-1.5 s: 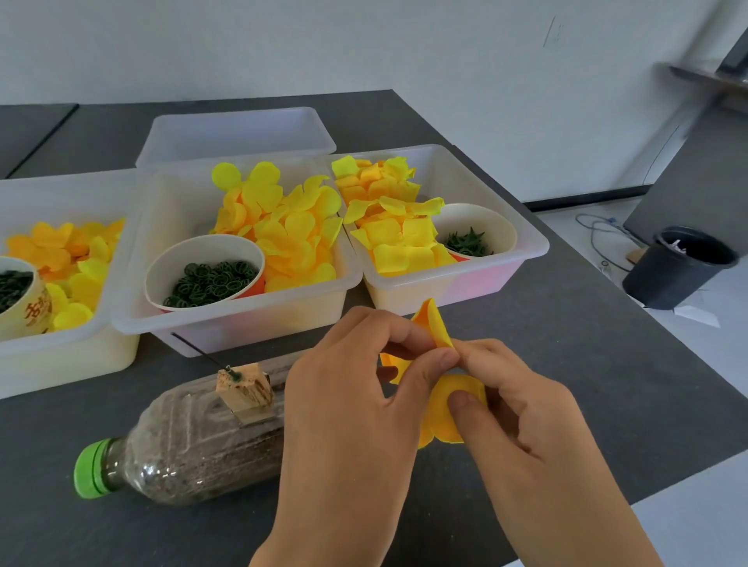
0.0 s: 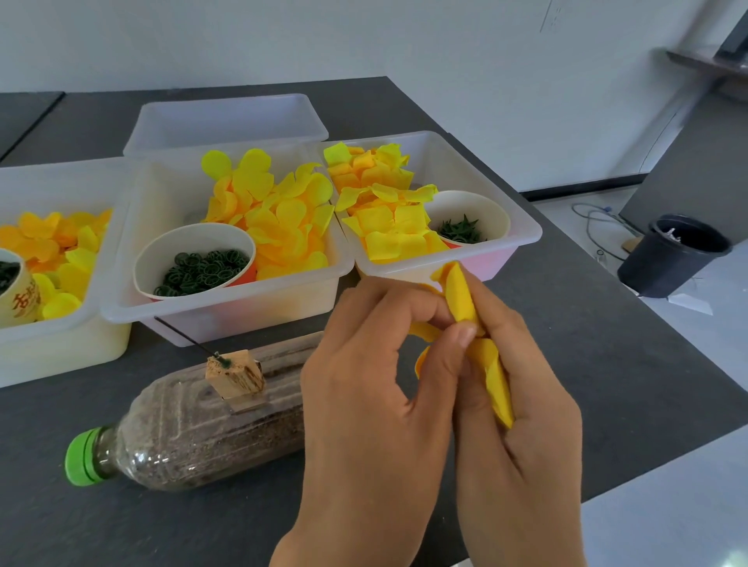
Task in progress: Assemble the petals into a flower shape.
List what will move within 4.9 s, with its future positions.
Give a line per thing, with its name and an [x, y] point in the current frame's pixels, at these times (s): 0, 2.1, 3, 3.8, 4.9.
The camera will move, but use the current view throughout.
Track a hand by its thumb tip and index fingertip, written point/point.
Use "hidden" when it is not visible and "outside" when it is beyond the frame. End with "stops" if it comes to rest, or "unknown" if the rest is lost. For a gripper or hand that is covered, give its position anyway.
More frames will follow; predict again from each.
stack of yellow-orange fabric petals: [467, 339] [449, 331] [463, 341] [635, 283] [575, 344]
yellow pointed fabric petal layer: hidden hidden [422, 330] [419, 171] hidden
left hand: [464, 313]/[458, 321] [465, 326]/[462, 333] [428, 338]/[441, 349] [406, 161]/[398, 134] [401, 223]/[396, 210]
right hand: [449, 353]/[440, 298] [467, 331]/[441, 318] [435, 334]/[460, 336] [631, 281]/[639, 278] [560, 333]/[590, 332]

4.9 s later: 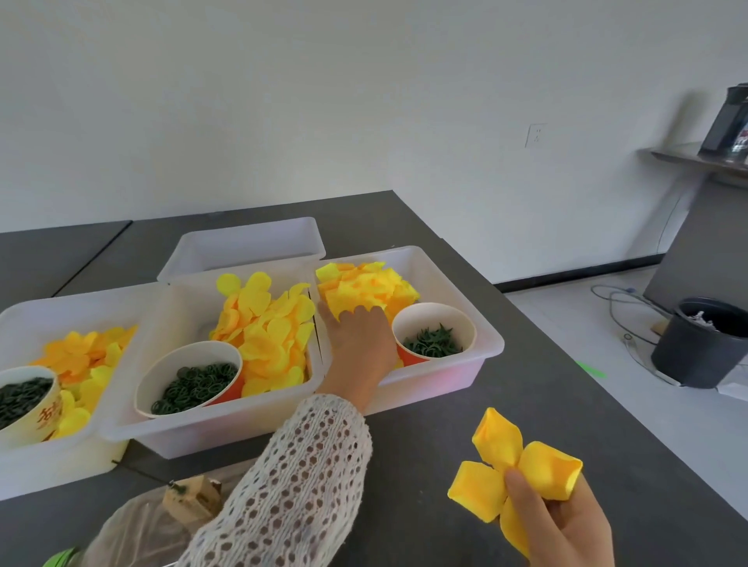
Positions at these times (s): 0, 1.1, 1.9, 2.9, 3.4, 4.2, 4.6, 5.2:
stack of yellow-orange fabric petals: [514, 474] [364, 481] [291, 520] [309, 521] [323, 511] [348, 471] [359, 465] [420, 434]
yellow pointed fabric petal layer: hidden hidden hidden hidden hidden hidden [341, 453] [341, 402]
left hand: [375, 336]/[373, 323] [385, 478]/[357, 469] [302, 505]/[298, 473] [322, 509]/[323, 486] [331, 494]/[341, 486] [340, 468]/[340, 494] [330, 466]/[331, 474] [303, 393]/[317, 405]
right hand: [503, 459]/[525, 462] [361, 483]/[344, 480] [286, 527]/[261, 518] [302, 541]/[268, 531] [318, 540]/[275, 510] [341, 479]/[324, 476] [365, 440]/[370, 464] [437, 410]/[433, 441]

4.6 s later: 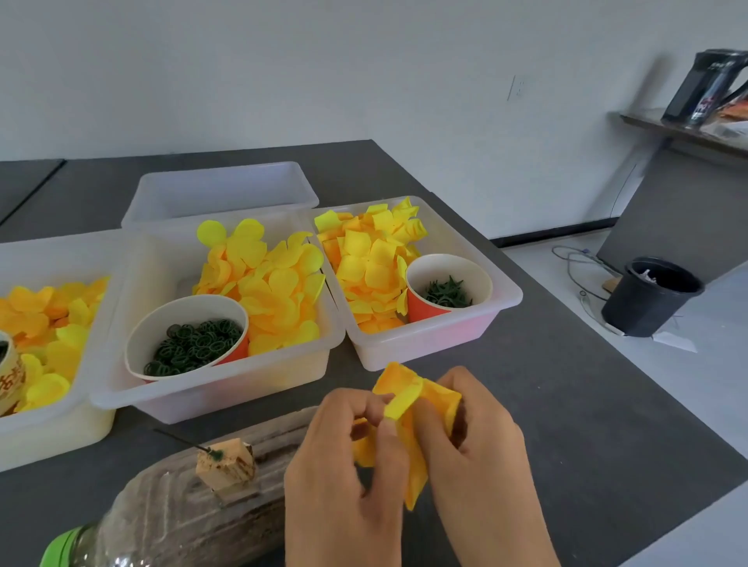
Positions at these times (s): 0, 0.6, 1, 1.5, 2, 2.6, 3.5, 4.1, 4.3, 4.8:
stack of yellow-orange fabric petals: [421, 415] [474, 382] [575, 369] [532, 373] [450, 394] [453, 417] [456, 410] [452, 353] [473, 351] [581, 262]
yellow pointed fabric petal layer: [400, 404] [390, 352] [380, 285] hidden hidden hidden hidden hidden hidden hidden
yellow pointed fabric petal layer: hidden hidden hidden hidden hidden hidden hidden hidden [432, 324] [385, 274]
left hand: [397, 418]/[396, 426] [346, 344]/[365, 356] [335, 263]/[328, 264] [414, 255]/[383, 218] [494, 395]/[467, 392] [464, 388]/[448, 383] [454, 381]/[458, 383] [452, 341]/[455, 343] [418, 321]/[441, 331] [349, 263]/[360, 265]
right hand: [416, 390]/[428, 413] [493, 356]/[492, 387] [609, 360]/[596, 370] [554, 362]/[538, 357] [450, 415]/[427, 404] [438, 436]/[412, 406] [444, 424]/[418, 398] [455, 347]/[448, 345] [478, 337]/[459, 334] [601, 269]/[585, 259]

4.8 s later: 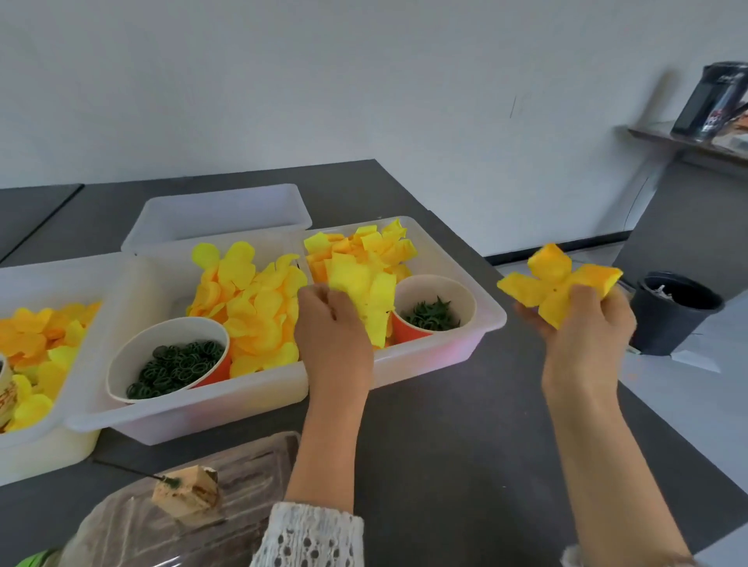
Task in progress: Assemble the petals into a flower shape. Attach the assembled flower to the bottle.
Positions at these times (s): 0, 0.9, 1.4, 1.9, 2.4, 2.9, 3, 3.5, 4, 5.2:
stack of yellow-orange fabric petals: [559, 286] [428, 265] stops
yellow pointed fabric petal layer: [362, 298] [386, 307] [365, 331] stops
small green plastic flower piece: hidden hidden hidden hidden hidden hidden hidden [64, 342] [105, 444] [108, 413]
left hand: [323, 288]/[335, 290] [360, 283]/[345, 267] unknown
right hand: [576, 295]/[558, 285] [434, 220]/[427, 223] unknown

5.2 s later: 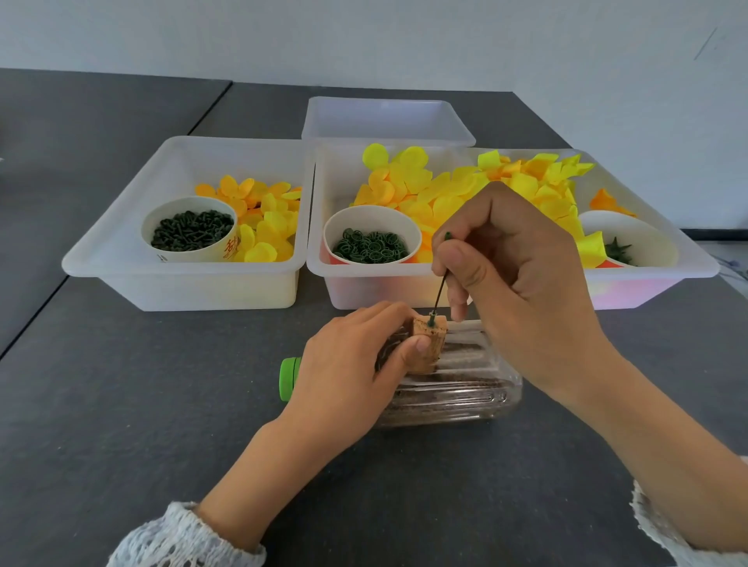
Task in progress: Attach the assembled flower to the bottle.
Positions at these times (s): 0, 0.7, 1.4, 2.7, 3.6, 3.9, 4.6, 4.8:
small green plastic flower piece: [449, 237] [456, 207] [462, 224] [456, 219] [431, 302] [433, 317] [433, 309] [433, 309]
left hand: [429, 328]/[426, 329] [428, 323]/[423, 330] [434, 291]/[449, 311] [446, 281]/[454, 326] [443, 313]/[451, 316] [337, 275]/[350, 244] [252, 178]/[279, 179] [249, 234]/[269, 235]
right hand: [438, 238]/[450, 251] [450, 210]/[455, 224] [450, 225]/[447, 246] [448, 220]/[447, 240] [423, 297]/[436, 304] [429, 303]/[435, 307] [504, 297]/[484, 300] [511, 298]/[490, 309]

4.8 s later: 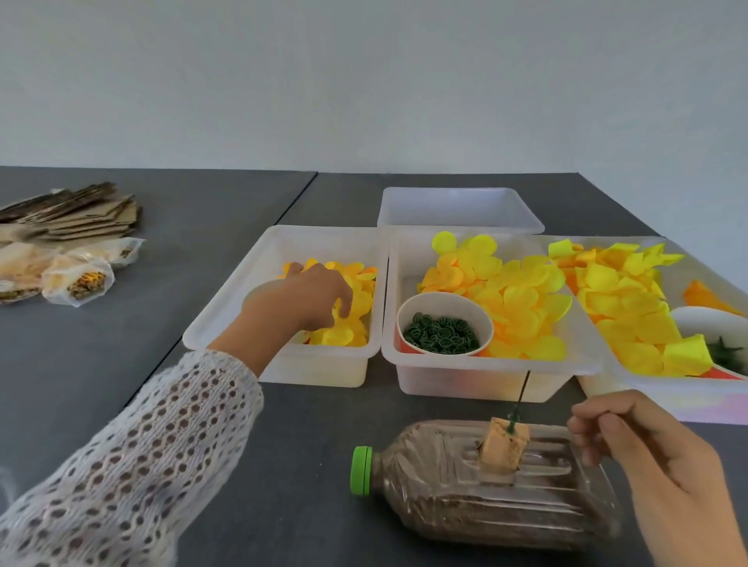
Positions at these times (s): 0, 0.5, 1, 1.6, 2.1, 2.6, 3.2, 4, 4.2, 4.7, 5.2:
yellow rounded fabric petal layer: hidden [368, 250] [569, 309] [533, 370] [522, 388] [514, 425] [513, 435] stops
green plastic ring cap: hidden hidden hidden hidden hidden hidden hidden hidden [460, 312] [535, 358] [527, 370]
left hand: [329, 315]/[346, 317] [359, 230]/[357, 235] [523, 283]/[557, 251] [522, 373]/[513, 318] [507, 392]/[500, 344] [503, 419]/[494, 383] [560, 445]/[556, 440] [582, 451]/[521, 432] [578, 447]/[525, 430] [567, 447]/[523, 429] [565, 448]/[528, 426]
right hand: [601, 410]/[577, 422] [608, 379]/[581, 382] [573, 262]/[589, 312] [537, 349]/[550, 384] [520, 373]/[534, 404] [520, 391]/[517, 419] [575, 344]/[561, 350] [453, 325]/[457, 329] [464, 311]/[480, 318] [522, 349]/[534, 372] [527, 351]/[523, 364]

